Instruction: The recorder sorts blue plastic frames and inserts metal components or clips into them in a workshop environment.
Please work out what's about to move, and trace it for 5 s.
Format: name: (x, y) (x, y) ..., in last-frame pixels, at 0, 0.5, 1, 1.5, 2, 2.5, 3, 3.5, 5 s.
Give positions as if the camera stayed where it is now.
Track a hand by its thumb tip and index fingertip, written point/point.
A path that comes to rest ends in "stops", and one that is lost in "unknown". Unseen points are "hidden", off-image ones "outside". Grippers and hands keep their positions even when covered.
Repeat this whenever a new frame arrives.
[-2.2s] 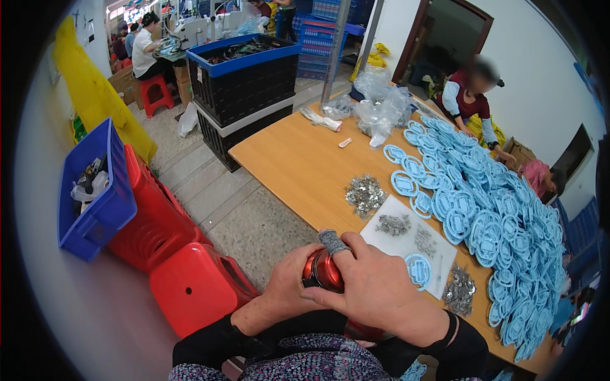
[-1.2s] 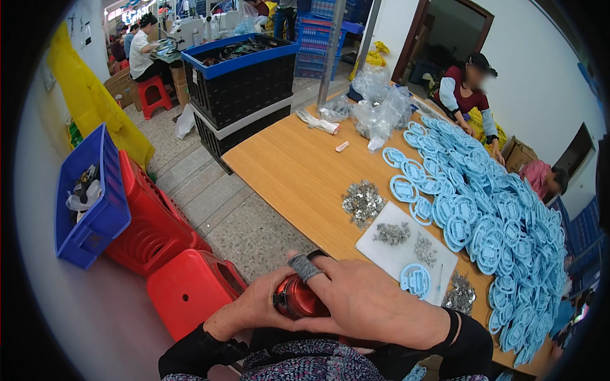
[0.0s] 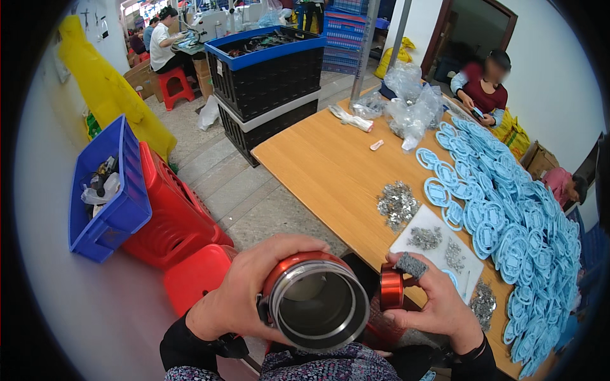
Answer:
red metal thermos bottle: (310, 295) (308, 316) (303, 288) (293, 293) (294, 306) (278, 293) (272, 300) (269, 299) (308, 282)
red thermos lid: (392, 287) hidden hidden hidden hidden hidden hidden hidden (325, 277)
left hand: (316, 331)/(318, 243) (331, 322)/(330, 282) (342, 368)/(348, 333) (342, 349)/(333, 380) (356, 349)/outside outside (344, 343)/outside outside (324, 305)/(316, 256)
right hand: (387, 316)/(391, 264) (352, 317)/(350, 272) (344, 322)/(344, 291) (341, 323)/(345, 298) (344, 320)/(358, 301) (345, 300)/(348, 267) (341, 317)/(348, 297) (342, 315)/(355, 302) (332, 304)/(347, 284)

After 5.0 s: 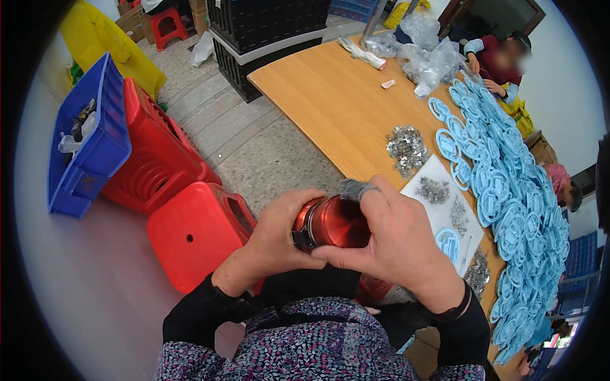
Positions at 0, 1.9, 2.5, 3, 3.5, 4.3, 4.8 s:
red metal thermos bottle: (313, 227) (332, 48) (353, 42) (363, 43) stops
red thermos lid: (343, 223) (352, 1) (374, 12) stops
left hand: (328, 255)/(324, 195) (348, 47)/(326, 18) (367, 36)/(349, 19) (368, 105)/(360, 106) (361, 115)/(351, 123) (380, 258)/(374, 259) (370, 316)/(373, 311)
right hand: (341, 257)/(361, 232) (460, 256)/(477, 226) (487, 310)/(500, 299) (478, 296)/(483, 288) (470, 268)/(475, 274) (399, 336)/(397, 332) (390, 350)/(391, 349)

